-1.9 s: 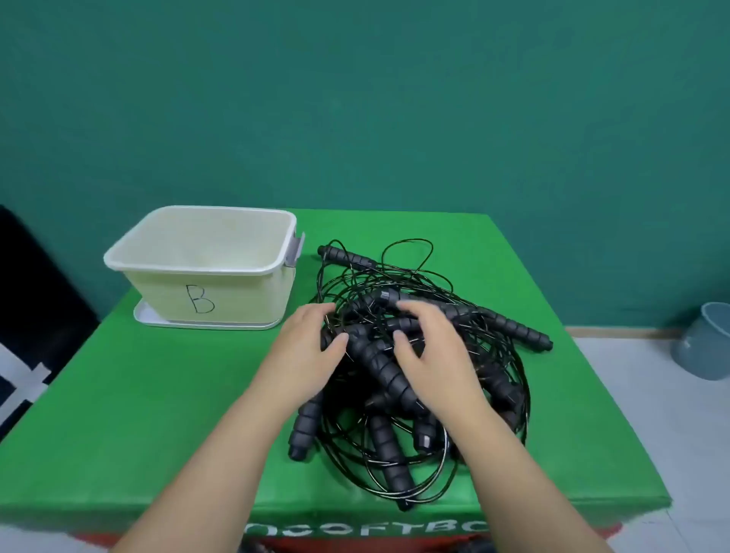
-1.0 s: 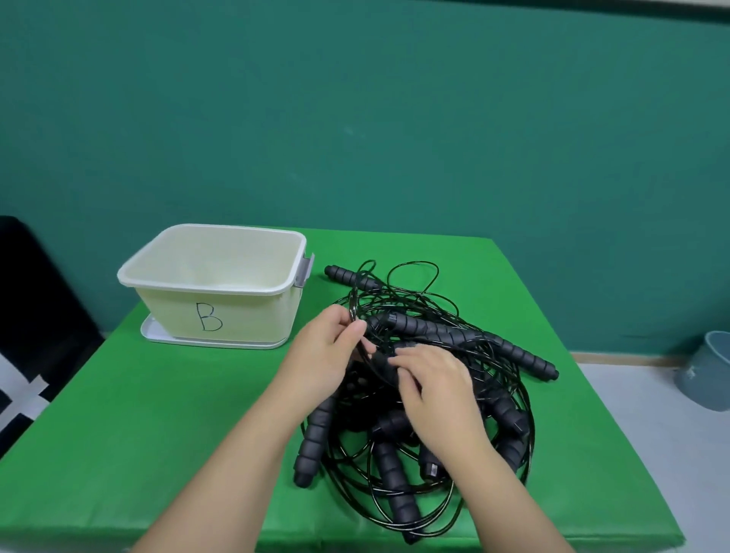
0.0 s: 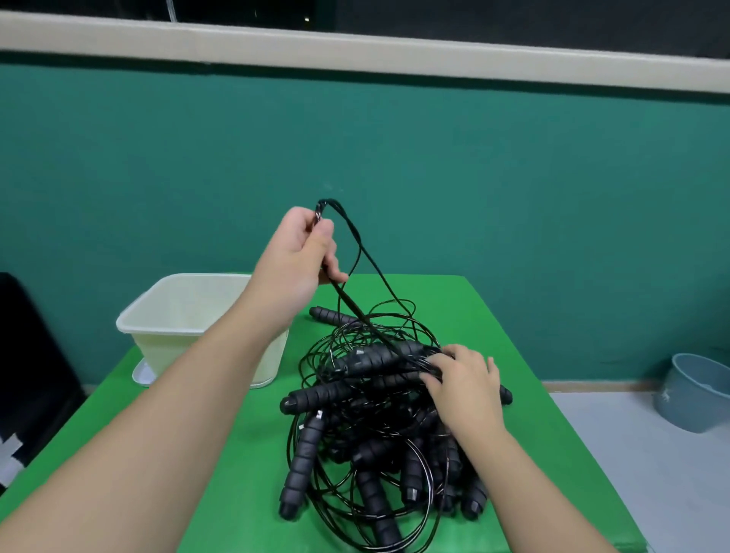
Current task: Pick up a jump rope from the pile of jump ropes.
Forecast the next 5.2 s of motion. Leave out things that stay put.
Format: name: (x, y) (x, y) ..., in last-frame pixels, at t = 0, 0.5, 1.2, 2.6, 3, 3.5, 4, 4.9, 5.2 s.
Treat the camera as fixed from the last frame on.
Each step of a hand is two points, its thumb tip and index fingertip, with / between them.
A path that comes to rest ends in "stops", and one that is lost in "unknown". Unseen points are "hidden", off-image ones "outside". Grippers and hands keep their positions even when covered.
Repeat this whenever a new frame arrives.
black jump rope with foam handles: (367, 348) (368, 350) (356, 363) (366, 374) (401, 317) (407, 299) (400, 348) (310, 352) (342, 323)
left hand: (324, 218)/(329, 231) (295, 212)/(296, 230) (256, 344)/(259, 359) (256, 387)/(255, 399) (242, 376)/(250, 368) (280, 348)/(265, 322) (348, 350)/(357, 352) (341, 214)/(356, 227) (320, 185)/(342, 199)
right hand: (424, 368)/(425, 355) (429, 367)/(444, 372) (390, 336)/(388, 332) (391, 394)/(393, 367) (411, 345)/(418, 320) (414, 328)/(419, 295) (417, 369)/(415, 322) (319, 355)/(347, 300) (314, 348)/(337, 291)

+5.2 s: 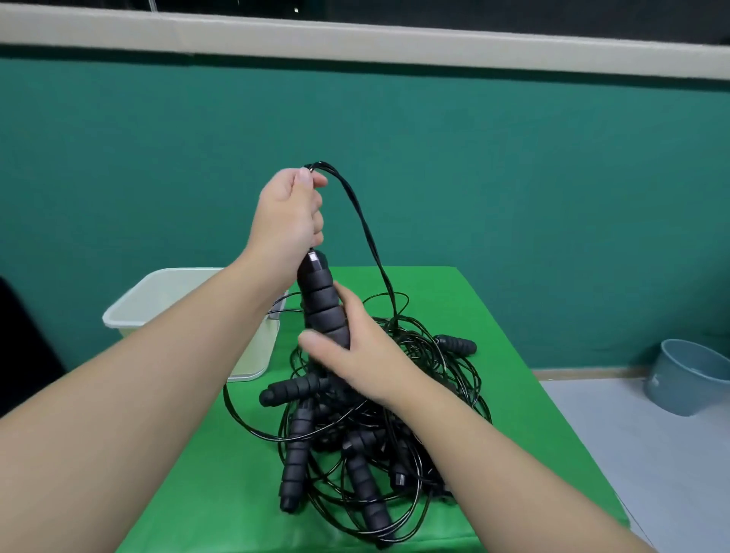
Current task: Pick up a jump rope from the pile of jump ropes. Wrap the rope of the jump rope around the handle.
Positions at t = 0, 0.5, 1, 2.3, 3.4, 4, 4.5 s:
black jump rope with foam handles: (324, 310) (356, 311) (423, 303) (350, 375) (355, 411) (360, 347) (368, 348)
left hand: (299, 173)/(321, 186) (298, 201)/(313, 208) (212, 150)/(207, 151) (329, 344)/(339, 332) (279, 419)/(268, 451) (310, 402)/(309, 354) (331, 433)/(339, 384)
right hand: (296, 335)/(320, 280) (372, 348)/(377, 323) (437, 336)/(450, 324) (371, 402)/(359, 342) (400, 425)/(377, 382) (346, 379)/(358, 378) (335, 381)/(341, 381)

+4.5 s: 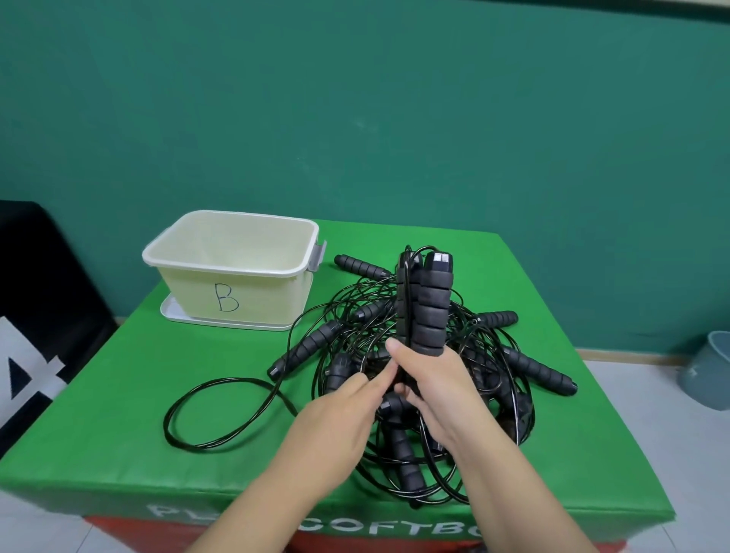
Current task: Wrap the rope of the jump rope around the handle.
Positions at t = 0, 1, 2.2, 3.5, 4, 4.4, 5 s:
black jump rope with foam handles: (424, 310) (436, 317) (399, 318) (245, 498) (347, 533) outside outside
left hand: (379, 394)/(394, 345) (348, 320)/(332, 319) (394, 383)/(402, 399) outside outside/(347, 549) outside outside
right hand: (384, 341)/(390, 342) (423, 354)/(433, 332) (405, 351)/(440, 331) outside/(311, 443) outside outside outside/(437, 518)

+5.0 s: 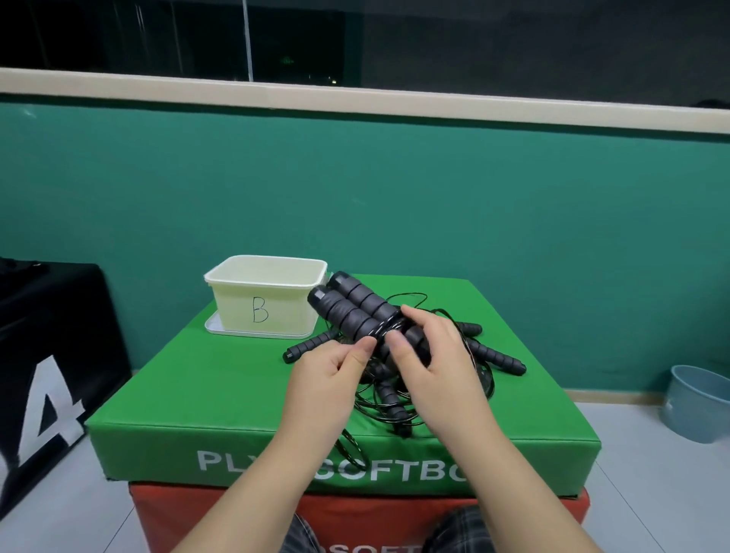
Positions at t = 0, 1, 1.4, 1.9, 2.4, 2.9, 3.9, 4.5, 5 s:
black jump rope with foam handles: (367, 322) (386, 351) (384, 372) (363, 373) (383, 368) (378, 357) (369, 349) (388, 358) (375, 356)
left hand: (369, 337)/(370, 381) (374, 373)/(376, 379) (375, 387)/(357, 422) (369, 382)/(360, 403) (371, 387)/(384, 394) (374, 375)/(359, 390) (364, 367)/(372, 387) (370, 384)/(366, 393) (359, 375)/(357, 412)
right hand: (386, 334)/(394, 305) (411, 362)/(378, 376) (408, 371)/(381, 388) (368, 404)/(388, 360) (378, 387)/(378, 384) (382, 368)/(376, 374) (366, 381)/(382, 336) (395, 404)/(389, 380) (380, 402)/(374, 363)

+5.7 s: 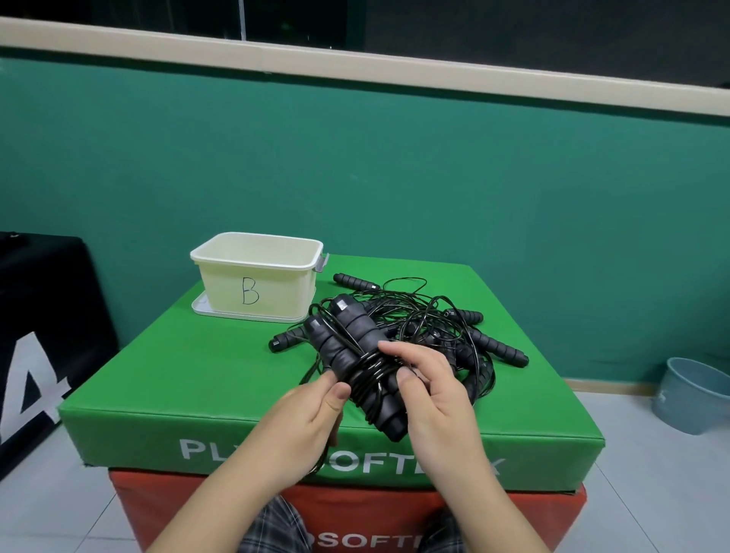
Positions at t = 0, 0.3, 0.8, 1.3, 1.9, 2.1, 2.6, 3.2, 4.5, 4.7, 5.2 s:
black jump rope with foam handles: (363, 363) (356, 361) (356, 350) (375, 353) (361, 352) (369, 354) (343, 361) (341, 366) (314, 380) (328, 367) (327, 383)
left hand: (344, 382)/(346, 374) (342, 370)/(344, 405) (374, 366)/(377, 372) (366, 375)/(357, 386) (345, 377)/(359, 392) (344, 384)/(358, 402) (333, 385)/(342, 402) (303, 397)/(317, 398) (300, 409)/(316, 416) (303, 400)/(318, 376) (294, 408)/(315, 385)
right hand: (398, 367)/(368, 344) (391, 365)/(368, 340) (354, 401)/(372, 320) (366, 384)/(391, 330) (388, 358)/(367, 347) (401, 341)/(363, 366) (334, 395)/(358, 337) (335, 380)/(336, 373) (302, 420)/(334, 352) (321, 401)/(334, 366) (340, 390)/(320, 400)

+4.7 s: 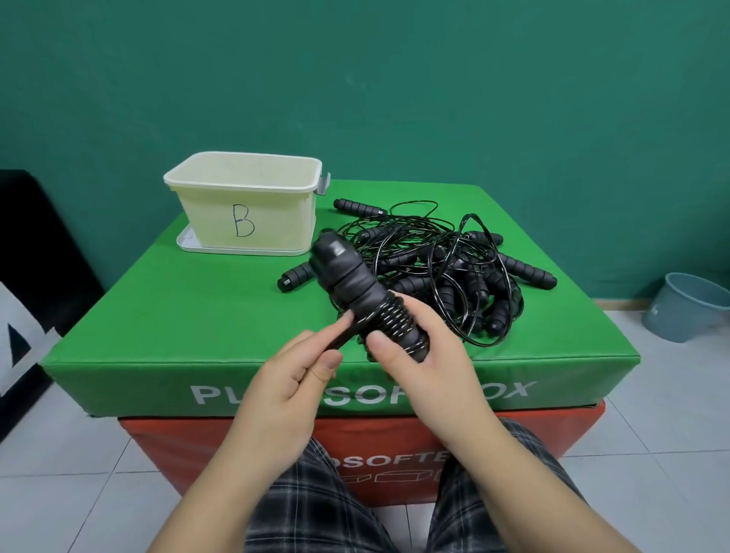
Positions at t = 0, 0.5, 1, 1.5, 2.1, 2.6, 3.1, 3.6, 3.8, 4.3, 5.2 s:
black jump rope with foam handles: (371, 299) (370, 318) (366, 319) (346, 334) (347, 329) (345, 329) (333, 334) (344, 334) (351, 335) (330, 338) (340, 328)
left hand: (346, 340)/(361, 310) (332, 350)/(350, 321) (327, 349)/(346, 354) (318, 338)/(329, 379) (336, 348)/(348, 354) (324, 343)/(326, 331) (317, 350)/(312, 383) (331, 360)/(327, 392) (332, 359)/(334, 384) (312, 357)/(332, 333) (336, 336)/(328, 390)
right hand: (367, 340)/(373, 298) (398, 326)/(361, 338) (385, 320)/(367, 339) (374, 332)/(358, 321) (321, 387)/(353, 296) (345, 358)/(356, 305) (368, 334)/(349, 301) (334, 384)/(362, 283) (343, 375)/(358, 301) (342, 368)/(332, 319) (323, 395)/(364, 286)

